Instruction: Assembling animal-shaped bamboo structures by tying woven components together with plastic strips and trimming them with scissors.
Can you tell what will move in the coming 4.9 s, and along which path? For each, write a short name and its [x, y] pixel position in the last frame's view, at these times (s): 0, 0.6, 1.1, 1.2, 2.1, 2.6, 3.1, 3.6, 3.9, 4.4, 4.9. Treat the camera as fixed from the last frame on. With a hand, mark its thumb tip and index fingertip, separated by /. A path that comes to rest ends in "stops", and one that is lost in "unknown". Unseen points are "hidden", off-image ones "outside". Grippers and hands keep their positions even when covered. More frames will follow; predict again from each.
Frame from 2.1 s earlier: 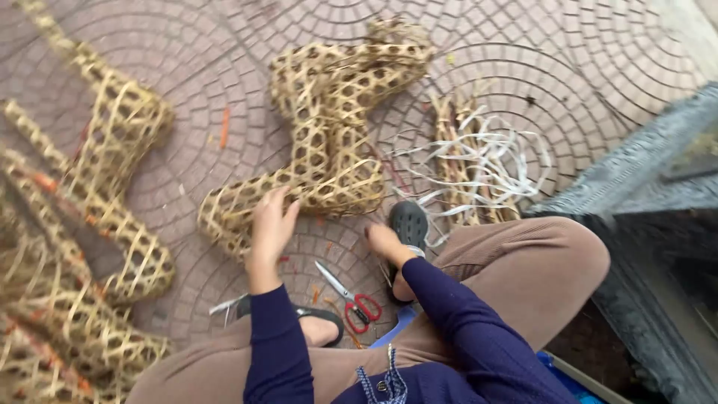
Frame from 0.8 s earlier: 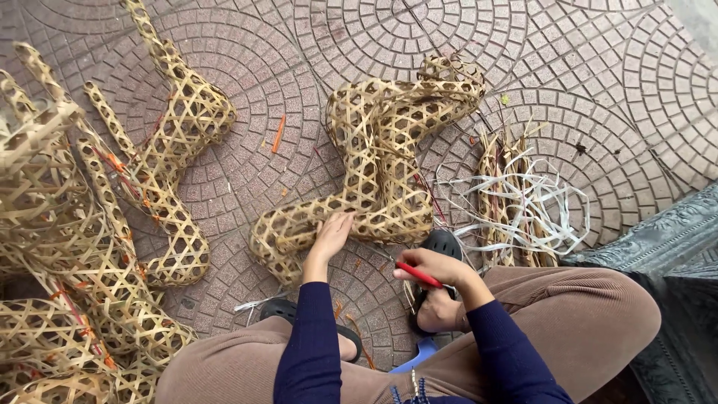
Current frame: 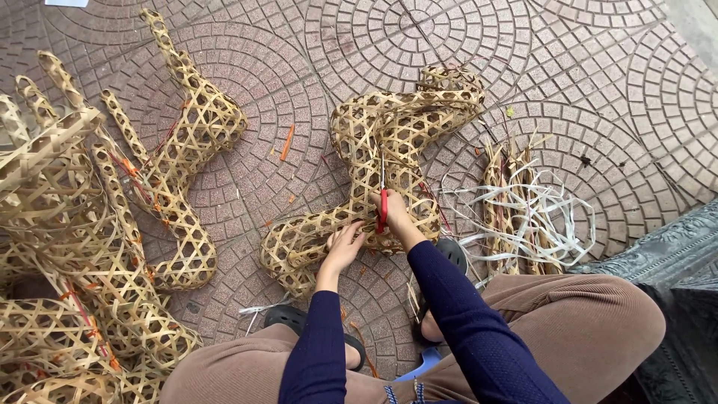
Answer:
red-handled scissors: [383, 200] [445, 210] [437, 231] [452, 233] [499, 275] stops
large woven bamboo animal frame: [363, 174] [364, 180] [364, 176] [367, 176] [377, 182] [381, 182] [365, 140] [348, 120] [343, 106] [405, 99] [307, 106]
smaller woven bamboo animal frame: [402, 166] [402, 166] [402, 166] [402, 166] [418, 186] [451, 163] [612, 106] [624, 135] stops
left hand: [365, 235]/[364, 222] [336, 225]/[321, 209] [338, 228]/[330, 217] [338, 227]/[330, 216] [370, 235]/[351, 220] [386, 236]/[369, 223] [388, 222]/[369, 207] [373, 221]/[358, 207] [378, 213]/[352, 199] [408, 219]/[390, 202] [385, 201]/[355, 184]
right hand: [371, 192]/[378, 197] [438, 215]/[453, 209] [424, 216]/[432, 215] [446, 205]/[446, 215] [426, 237]/[411, 238] [471, 206]/[479, 207] [450, 211]/[463, 190] [374, 279]/[364, 242] [386, 269]/[381, 240] [439, 157]/[435, 105] [406, 300]/[383, 237]

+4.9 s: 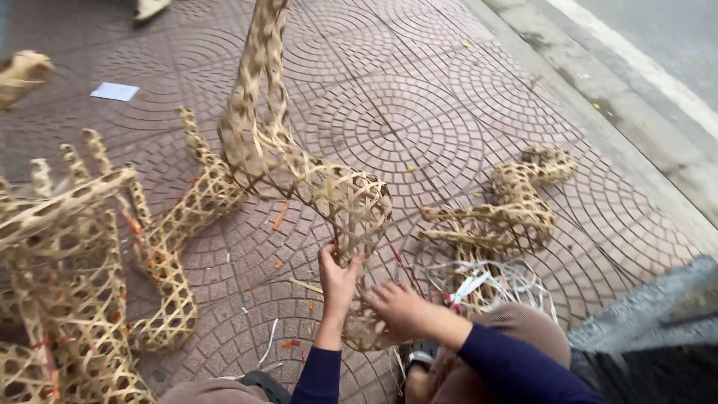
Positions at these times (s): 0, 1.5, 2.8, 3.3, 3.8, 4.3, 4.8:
large woven bamboo animal frame: [309, 182] [309, 177] [281, 217] [339, 194] [326, 189] [331, 187] [296, 192]
left hand: [363, 256]/[339, 243] [369, 272]/[357, 263] [337, 264]/[327, 261] [326, 240]/[323, 209] [330, 239]/[303, 204] [343, 233]/[311, 212] [301, 227]/[294, 245]
right hand: [381, 351]/[361, 292] [376, 257]/[363, 233] [392, 374]/[348, 316] [390, 245]/[379, 234] [375, 225]/[359, 209] [368, 218]/[348, 204] [385, 204]/[372, 200]

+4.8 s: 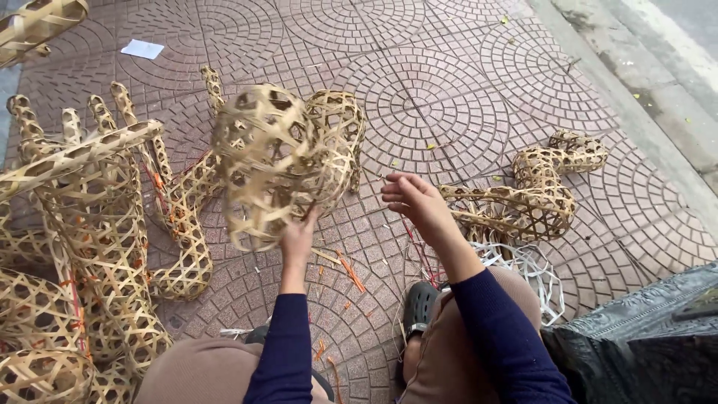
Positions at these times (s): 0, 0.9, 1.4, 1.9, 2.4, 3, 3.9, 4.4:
large woven bamboo animal frame: [314, 163] [326, 180] [322, 185] [391, 74] [374, 101] [334, 196] [340, 216] [350, 209]
left hand: [316, 197]/[308, 216] [195, 236]/[168, 192] [216, 227]/[207, 186] [358, 194]/[322, 178] [347, 208]/[327, 198] [289, 229]/[249, 194] [291, 273]/[276, 246] [265, 254]/[297, 242]
right hand: [403, 179]/[389, 175] [466, 198]/[467, 183] [444, 215]/[452, 162] [407, 200]/[407, 203] [389, 223]/[391, 211] [374, 228]/[388, 212] [386, 230]/[402, 209] [355, 144]/[346, 126]

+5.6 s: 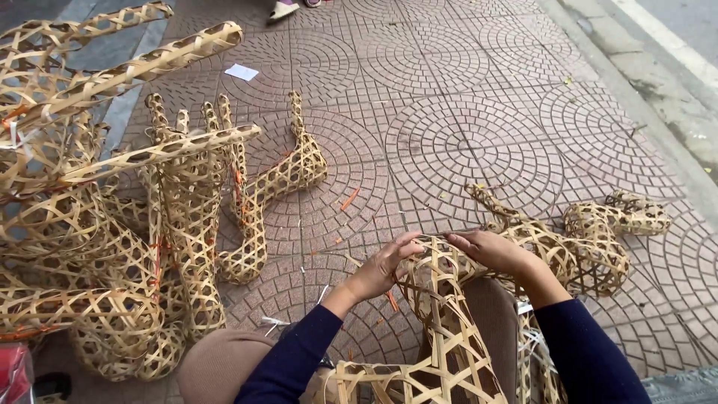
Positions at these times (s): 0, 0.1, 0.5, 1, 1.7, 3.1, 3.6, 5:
large woven bamboo animal frame: [451, 325] [453, 328] [438, 238] [399, 200] [408, 186] [407, 192] [396, 206] [381, 204]
woven bamboo leg tube: hidden hidden hidden hidden [517, 355] [648, 345] [436, 251] [386, 290]
left hand: [406, 268]/[426, 247] [407, 268]/[425, 246] [390, 256]/[394, 221] [367, 243]/[331, 214] [372, 225]/[353, 190] [392, 244]/[357, 218] [357, 238]/[348, 221] [365, 242]/[339, 228]
right hand: [447, 234]/[447, 243] [447, 234]/[447, 241] [459, 192]/[455, 173] [486, 301]/[469, 300] [522, 360]/[517, 361] [704, 371]/[677, 349] [421, 283]/[407, 281] [402, 320]/[399, 290]

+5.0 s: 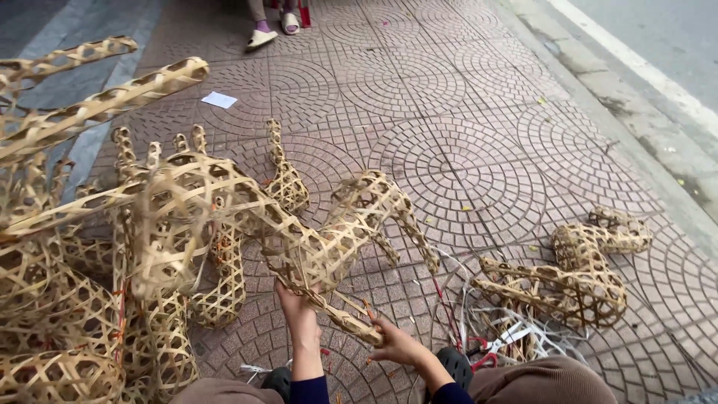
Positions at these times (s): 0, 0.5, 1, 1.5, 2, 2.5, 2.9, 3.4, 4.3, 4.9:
large woven bamboo animal frame: [340, 238] [315, 228] [336, 240] [339, 239] [322, 236] [334, 238] [335, 227] [338, 220] [344, 228] [345, 229]
woven bamboo leg tube: [353, 325] [415, 320] [419, 342] [391, 357] [388, 356] [397, 332] [404, 333] [411, 329] [417, 321] [413, 321]
left hand: [323, 281]/[296, 266] [304, 288]/[270, 273] [316, 286]/[286, 259] [315, 289]/[286, 279] [308, 296]/[279, 281] [308, 282]/[276, 269] [320, 293]/[310, 275] [324, 287]/[330, 277] [316, 294]/[287, 279] [326, 286]/[292, 269]
right hand: [370, 359]/[367, 323] [363, 288]/[360, 257] [343, 353]/[334, 336] [316, 345]/[322, 324] [319, 340]/[325, 323] [357, 302]/[342, 293] [353, 300]/[341, 288] [353, 289]/[352, 281] [356, 280]/[345, 256] [349, 283]/[348, 252]

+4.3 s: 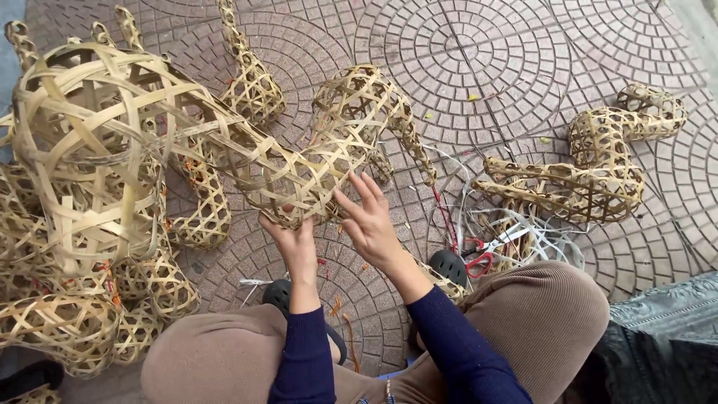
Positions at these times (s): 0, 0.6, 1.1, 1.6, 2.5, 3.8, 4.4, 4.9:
large woven bamboo animal frame: [331, 155] [331, 158] [332, 159] [328, 161] [311, 160] [313, 169] [323, 166] [297, 144]
woven bamboo leg tube: [413, 264] [409, 263] [403, 257] [403, 257] [396, 249] [366, 248] [369, 255] [366, 246]
left hand: [306, 228]/[272, 213] [314, 221]/[274, 205] [320, 214]/[282, 209] [270, 225]/[295, 204] [296, 221]/[255, 200] [292, 231]/[255, 211] [293, 229]/[258, 211] [288, 205]/[228, 191]
right hand: [344, 220]/[331, 193] [337, 223]/[335, 187] [313, 255]/[316, 209] [309, 261]/[306, 224] [357, 236]/[352, 226] [362, 199]/[359, 166] [370, 198]/[371, 162] [340, 235]/[332, 215]

